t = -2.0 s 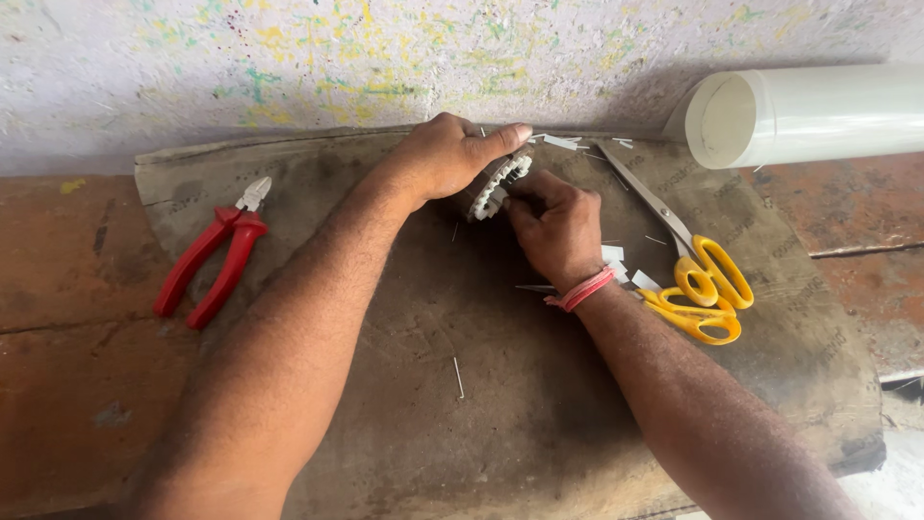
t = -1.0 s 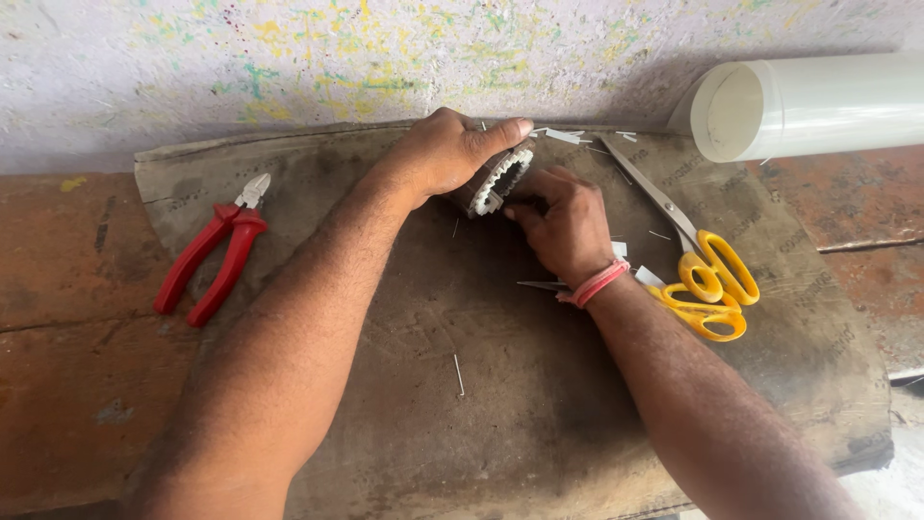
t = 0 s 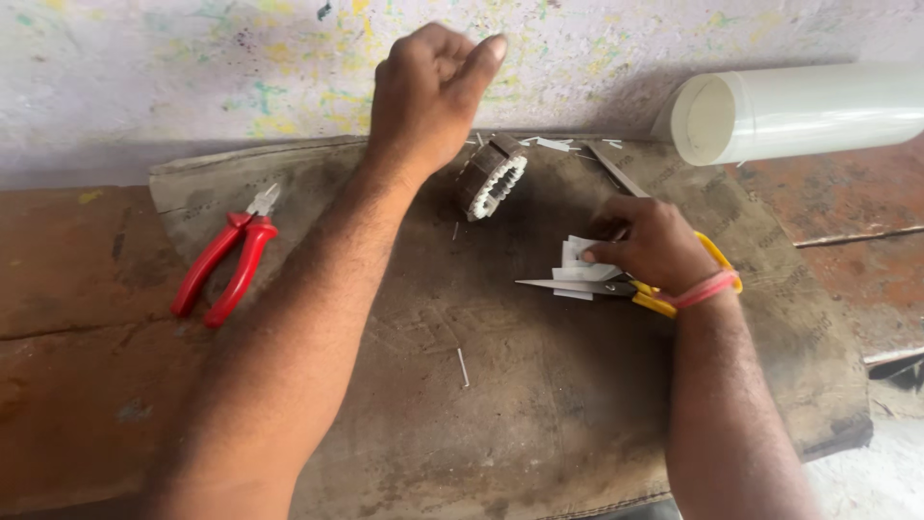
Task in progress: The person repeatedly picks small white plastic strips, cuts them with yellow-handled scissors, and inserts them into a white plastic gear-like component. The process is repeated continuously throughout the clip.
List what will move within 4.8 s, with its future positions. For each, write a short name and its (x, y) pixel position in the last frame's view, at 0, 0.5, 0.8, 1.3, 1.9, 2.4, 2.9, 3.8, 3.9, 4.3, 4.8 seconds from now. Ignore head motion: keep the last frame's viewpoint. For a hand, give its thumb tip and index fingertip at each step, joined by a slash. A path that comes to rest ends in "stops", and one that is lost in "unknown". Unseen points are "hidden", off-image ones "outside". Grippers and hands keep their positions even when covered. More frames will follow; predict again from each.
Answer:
large yellow-handled scissors: (676, 231) (676, 231) (676, 231) (676, 231) (666, 228) (663, 209) (548, 210) (546, 210) (546, 210) (545, 211) (660, 211)
small white plastic strip: (580, 250) (579, 243) (573, 240) (583, 219) (534, 97) (513, 79) (497, 74) (504, 76) (503, 77) (503, 79) (530, 77)
left hand: (503, 44)/(476, 62) (520, 70)/(502, 85) (546, 99)/(528, 105) (596, 224)/(574, 192) (538, 95)/(539, 77) (513, 77)/(512, 69) (511, 66)/(510, 58) (523, 69)/(522, 62) (521, 70)/(520, 63) (525, 70)/(523, 67) (522, 71)/(533, 61)
right hand: (594, 250)/(602, 222) (591, 254)/(589, 235) (582, 244)/(580, 233) (594, 218)/(613, 198) (683, 217)/(688, 199) (684, 242)/(687, 185) (561, 300)/(546, 226) (546, 300)/(546, 223) (546, 300)/(546, 222) (542, 299)/(543, 225) (664, 250)/(677, 223)

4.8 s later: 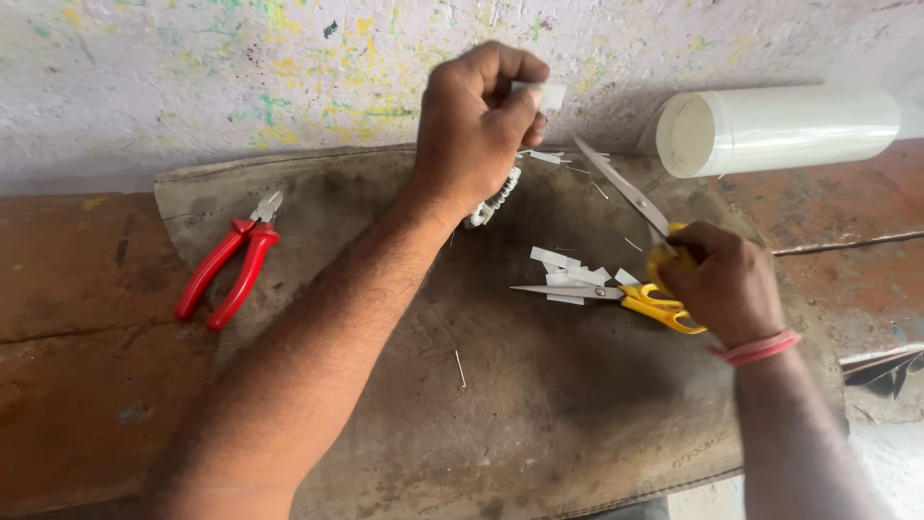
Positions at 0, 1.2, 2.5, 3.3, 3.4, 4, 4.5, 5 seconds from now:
large yellow-handled scissors: (658, 222) (677, 237) stops
small white plastic strip: hidden hidden hidden hidden hidden (556, 220) (591, 183) (550, 143)
small white plastic strip: hidden hidden hidden hidden hidden (565, 240) (546, 233) (546, 233)
left hand: (531, 90)/(542, 81) (529, 152)/(488, 157) (522, 156)/(492, 176) (522, 85)/(496, 84) (522, 75)/(501, 85) (555, 119)/(533, 117) (582, 178)/(569, 178) (550, 144)/(540, 147)
right hand: (661, 260)/(674, 234) (518, 205)/(523, 195) (512, 210)/(505, 191) (560, 268)/(563, 245) (558, 270)/(560, 245) (556, 228)/(553, 211) (591, 192)/(594, 184) (641, 200)/(649, 187)

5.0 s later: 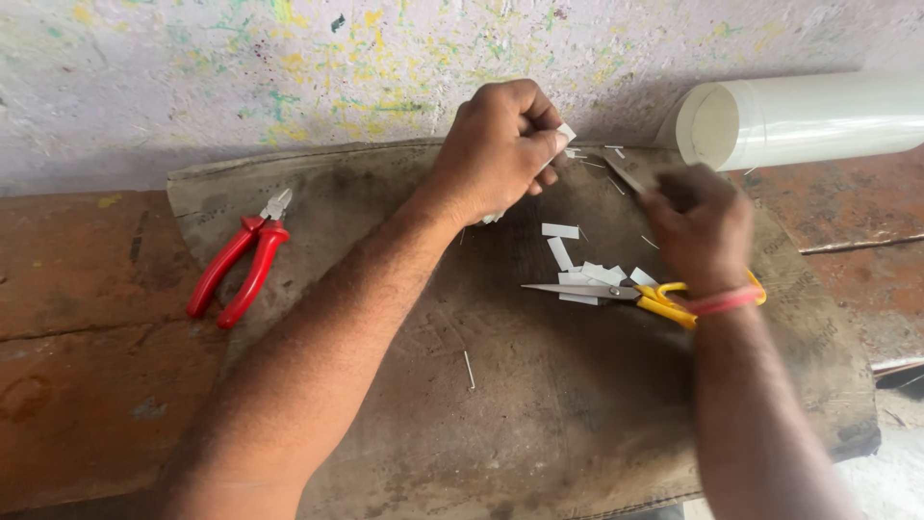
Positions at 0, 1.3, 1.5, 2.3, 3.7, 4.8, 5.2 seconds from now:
large yellow-handled scissors: (690, 234) (556, 222) (555, 222) (556, 223) (697, 234) stops
metal ring with white gear-like teeth: (494, 215) (494, 215) (494, 215) (494, 215) (494, 215) (498, 187) (499, 186)
small white plastic strip: (557, 137) (504, 80) (504, 81) (510, 82) (549, 156) hidden hidden
left hand: (557, 138)/(547, 141) (519, 75)/(518, 67) (522, 76)/(521, 68) (527, 76)/(526, 68) (535, 143)/(544, 126) (524, 144)/(508, 174) (522, 145)/(508, 172)
right hand: (653, 194)/(661, 180) (566, 307)/(557, 228) (558, 308)/(555, 228) (556, 308)/(558, 231) (553, 173)/(560, 160) (515, 205)/(512, 190) (511, 210)/(503, 197)

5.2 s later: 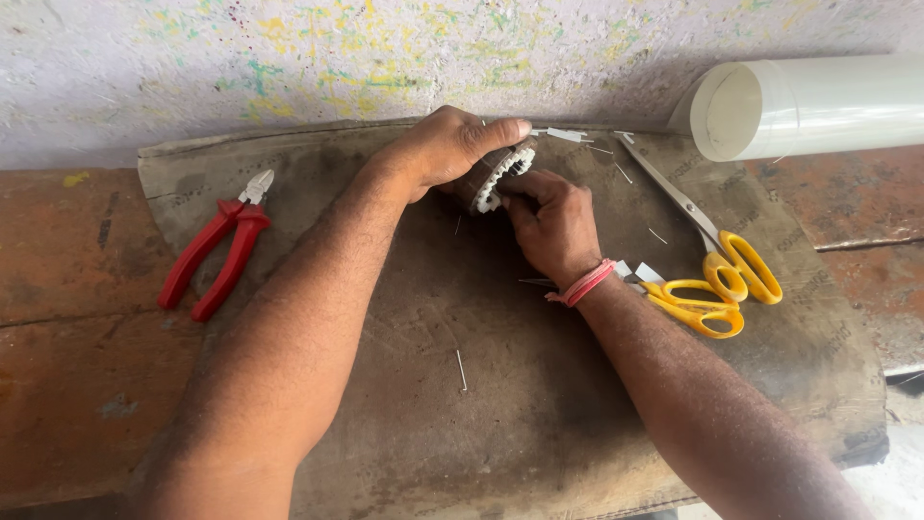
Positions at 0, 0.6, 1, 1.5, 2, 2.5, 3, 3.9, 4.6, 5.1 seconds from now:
large yellow-handled scissors: (709, 228) (709, 228) (709, 228) (709, 228) (709, 228) (697, 224) (697, 211) (549, 209) (550, 209) (573, 237)
small white plastic strip: (554, 228) (554, 228) (554, 228) (559, 230) (571, 153) (542, 109) (518, 96) (496, 66) (496, 68) (528, 87)
left hand: (523, 130)/(506, 159) (522, 129)/(502, 144) (527, 135)/(490, 149) (526, 116)/(495, 119) (580, 160)/(585, 126) (562, 108)/(558, 97) (542, 88)/(540, 84) (518, 54)/(513, 51) (520, 55)/(516, 52) (552, 76)/(550, 73)
right hand: (509, 200)/(500, 186) (509, 215)/(503, 193) (583, 212)/(598, 190) (570, 237)/(576, 218) (597, 176)/(606, 171) (670, 216)/(674, 202) (705, 238)/(707, 188) (540, 309)/(541, 210) (546, 310)/(544, 210) (566, 332)/(570, 230)

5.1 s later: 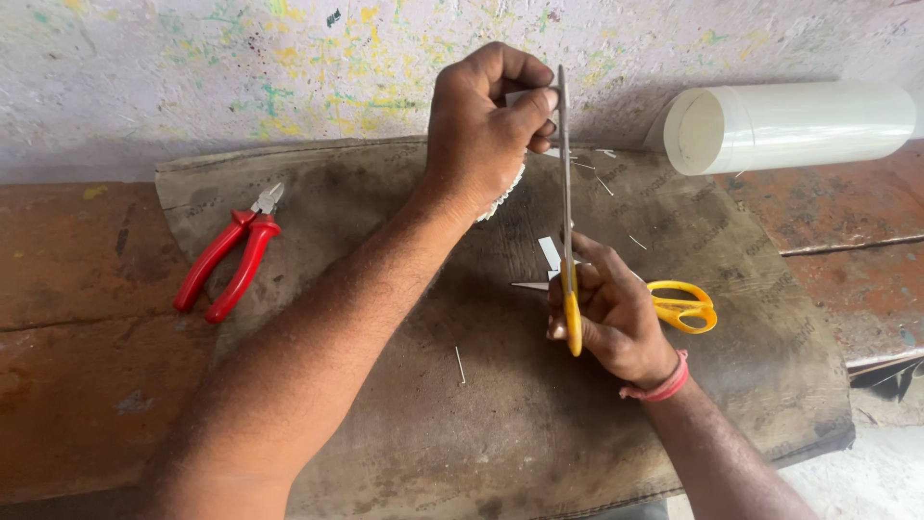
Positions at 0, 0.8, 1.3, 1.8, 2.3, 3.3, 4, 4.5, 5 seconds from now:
large yellow-handled scissors: (567, 238) (678, 236) (696, 248) stops
small white plastic strip: (530, 98) (550, 149) (537, 178) hidden hidden hidden hidden hidden hidden
left hand: (547, 93)/(545, 90) (541, 131)/(558, 130) (528, 113)/(513, 107) (528, 139)/(484, 172) (531, 137)/(490, 176) (529, 134)/(495, 172) (527, 138)/(473, 171) (520, 139)/(464, 171) (522, 97)/(500, 108)
right hand: (563, 325)/(565, 233) (677, 238)/(671, 228) (545, 189)/(550, 177) (516, 188)/(515, 178) (510, 194)/(505, 180) (521, 198)/(510, 178) (511, 218)/(506, 204) (542, 194)/(540, 185) (557, 263)/(573, 247)

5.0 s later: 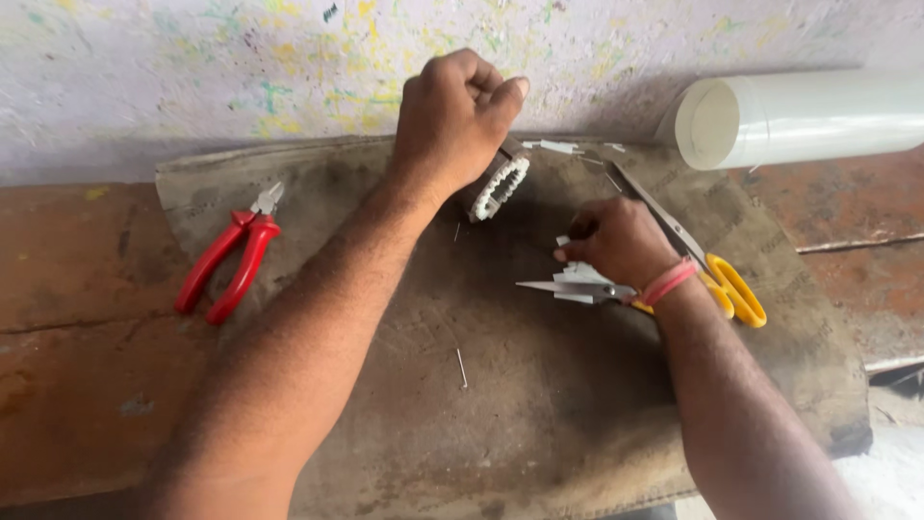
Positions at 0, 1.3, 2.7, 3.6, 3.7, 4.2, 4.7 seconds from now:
large yellow-handled scissors: (694, 250) (677, 236) (555, 217) (551, 219) (553, 219) (553, 219) (600, 214)
small white plastic strip: (564, 246) (550, 127) (508, 76) (506, 77) (507, 77) (508, 77) (506, 58)
left hand: (520, 87)/(497, 99) (552, 138)/(544, 140) (523, 75)/(525, 84) (523, 76)/(528, 83) (523, 76)/(528, 85) (525, 79)/(528, 87) (523, 65)/(528, 73)
right hand: (558, 258)/(575, 242) (651, 210)/(656, 201) (564, 307)/(555, 224) (553, 303)/(552, 224) (553, 303)/(554, 224) (552, 303)/(552, 224) (598, 290)/(604, 226)

